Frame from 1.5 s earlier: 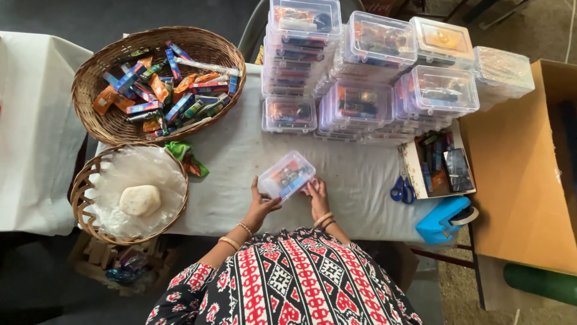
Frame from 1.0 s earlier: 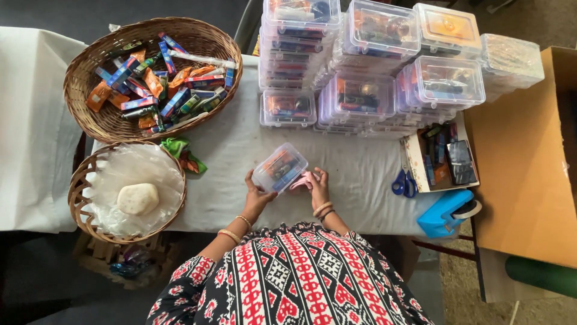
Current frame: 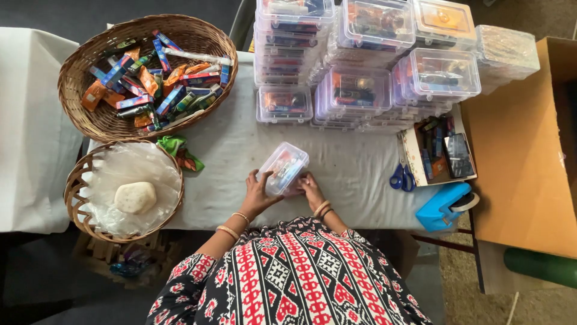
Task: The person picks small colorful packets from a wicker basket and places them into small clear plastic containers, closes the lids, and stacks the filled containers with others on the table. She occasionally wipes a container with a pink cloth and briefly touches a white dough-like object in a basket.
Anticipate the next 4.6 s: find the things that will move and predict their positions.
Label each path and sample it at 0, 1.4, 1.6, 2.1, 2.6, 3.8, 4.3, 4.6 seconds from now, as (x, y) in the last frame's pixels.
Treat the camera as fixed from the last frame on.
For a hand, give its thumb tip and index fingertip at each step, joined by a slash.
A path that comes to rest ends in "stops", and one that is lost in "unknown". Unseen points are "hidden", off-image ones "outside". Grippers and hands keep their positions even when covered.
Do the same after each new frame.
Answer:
pink cloth: (298, 185) (288, 203) (290, 200) (282, 164) (280, 142) (293, 163) (295, 180) (315, 164)
left hand: (282, 199)/(272, 171) (276, 203)/(271, 173) (268, 184)/(262, 168) (261, 182)/(246, 172) (264, 193)/(253, 171) stops
right hand: (299, 179)/(299, 178) (282, 198)/(280, 197) (294, 198)/(294, 194) (271, 175)/(268, 174) (284, 154)/(281, 142) (301, 170)/(295, 166) (300, 191)/(297, 186) (321, 173)/(322, 168)

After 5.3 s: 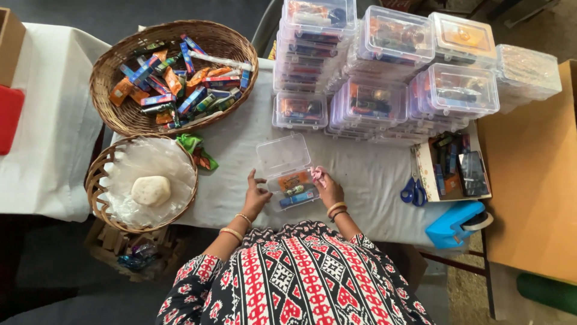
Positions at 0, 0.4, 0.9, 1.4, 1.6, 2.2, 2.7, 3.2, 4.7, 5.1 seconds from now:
clear plastic container with hinged lid: (294, 186) (294, 187) (298, 189) (299, 189) (300, 186) (298, 185) (272, 175) (290, 121) (306, 107) (306, 107)
pink cloth: (317, 175) (329, 186) (334, 178) (351, 181) (325, 175) (325, 176) (319, 134) (316, 151) (347, 184) (336, 206)
left hand: (271, 194)/(255, 169) (267, 195)/(263, 175) (278, 197)/(268, 184) (284, 197)/(272, 175) (285, 198)/(272, 174) (281, 199)/(270, 178) (248, 189)/(241, 173) (266, 137)/(258, 122) (252, 217)/(257, 197) (244, 184)/(243, 175)
right hand: (315, 179)/(320, 170) (330, 189)/(330, 192) (336, 181)/(337, 179) (350, 181)/(358, 178) (327, 183)/(327, 175) (331, 183)/(332, 178) (322, 142)/(324, 131) (331, 159)/(330, 150) (345, 188)/(344, 179) (331, 208)/(333, 197)

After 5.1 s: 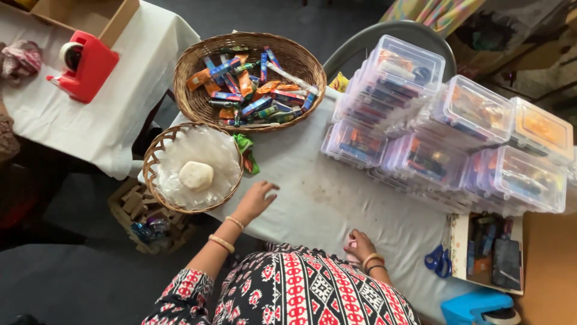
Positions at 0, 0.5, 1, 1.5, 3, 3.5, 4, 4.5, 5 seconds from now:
pink cloth: (352, 247) (351, 247) (351, 248) (350, 250) (318, 237) (329, 234) (331, 231) (319, 216) (322, 229)
orange packet: (226, 113) hidden hidden hidden (314, 224) (320, 225) (321, 222) (316, 225) (311, 228)
left hand: (275, 197)/(277, 189) (235, 116)/(235, 115) (232, 112)/(223, 104) (229, 107)/(213, 98) (311, 216)/(310, 216) (314, 222)/(309, 217) (313, 219)/(309, 215) (314, 224)/(320, 215) (312, 227)/(310, 223)
right hand: (345, 248)/(351, 238) (345, 250)/(351, 241) (344, 252)/(352, 243) (342, 251)/(349, 243) (313, 236)/(309, 232) (331, 227)/(325, 229) (330, 224)/(325, 232) (316, 224)/(322, 210) (316, 237)/(317, 231)

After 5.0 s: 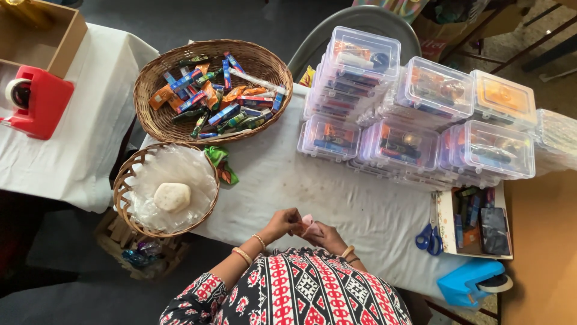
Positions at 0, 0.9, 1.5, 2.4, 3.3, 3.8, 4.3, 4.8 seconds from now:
pink cloth: (311, 227) (338, 225) (338, 223) (304, 231) (342, 230) (337, 228) stops
orange packet: (298, 228) (275, 189) stops
small blue toothpaste box: (224, 115) (224, 116) (227, 111) hidden (286, 180) (284, 168) stops
left hand: (301, 226)/(298, 223) (237, 130)/(231, 119) (228, 127)/(219, 119) (302, 238)/(302, 229) (274, 180)/(273, 176) (260, 215)/(259, 196) (229, 156)/(230, 155) (213, 136)/(212, 131)
right hand: (306, 236)/(306, 229) (334, 235)/(341, 213) (334, 233)/(341, 212) (298, 245)/(294, 228) (335, 236)/(343, 226) (331, 236)/(341, 225) (330, 238)/(342, 227) (327, 238)/(338, 230)

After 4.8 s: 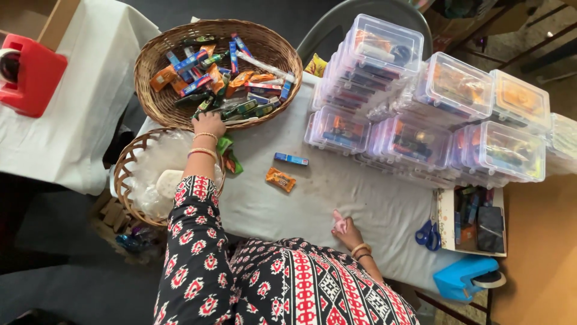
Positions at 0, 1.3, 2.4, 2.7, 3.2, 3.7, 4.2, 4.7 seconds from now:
pink cloth: (339, 222) (338, 220) (349, 218) (300, 225) (315, 239) (332, 215) (341, 222) (341, 221)
small dark green bottle: (244, 107) (229, 110) (287, 196) (293, 204) (303, 218) (314, 232) (305, 186) (306, 181)
left hand: (219, 120)/(218, 115) (227, 119)/(221, 108) (275, 197)/(275, 196) (302, 226)/(307, 216) (303, 231)/(301, 228) (305, 234)/(302, 229) (300, 178)/(299, 173) (274, 214)/(276, 193)
right hand: (331, 230)/(343, 222) (331, 226)/(342, 219) (343, 218)/(343, 217) (295, 235)/(302, 209) (307, 246)/(313, 247) (326, 218)/(324, 218) (335, 229)/(346, 218) (335, 228)/(345, 218)

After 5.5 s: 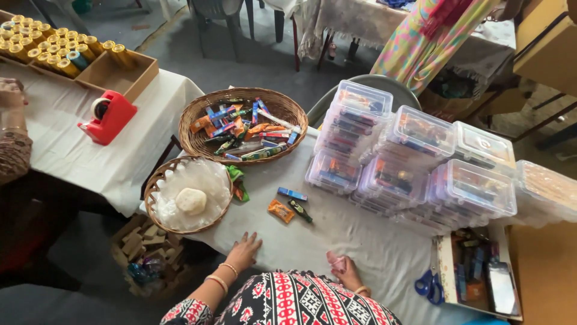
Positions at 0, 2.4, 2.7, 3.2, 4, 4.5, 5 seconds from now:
pink cloth: (336, 262) (342, 282) (339, 279) (337, 268) (338, 273) stops
blue and red toothpaste box: (223, 113) (236, 130) (236, 137) (237, 140) (227, 128) stops
left hand: (253, 262)/(262, 239) (234, 142)/(232, 131) (230, 151)/(232, 137) (230, 149)/(232, 140) (256, 167)/(261, 155) (247, 139)/(246, 131) (258, 143)/(262, 132)
right hand: (331, 269)/(340, 255) (336, 295)/(343, 289) (335, 285)/(343, 280) (332, 273)/(340, 270) (333, 280)/(342, 272) (333, 277)/(344, 268) (332, 278)/(341, 273)

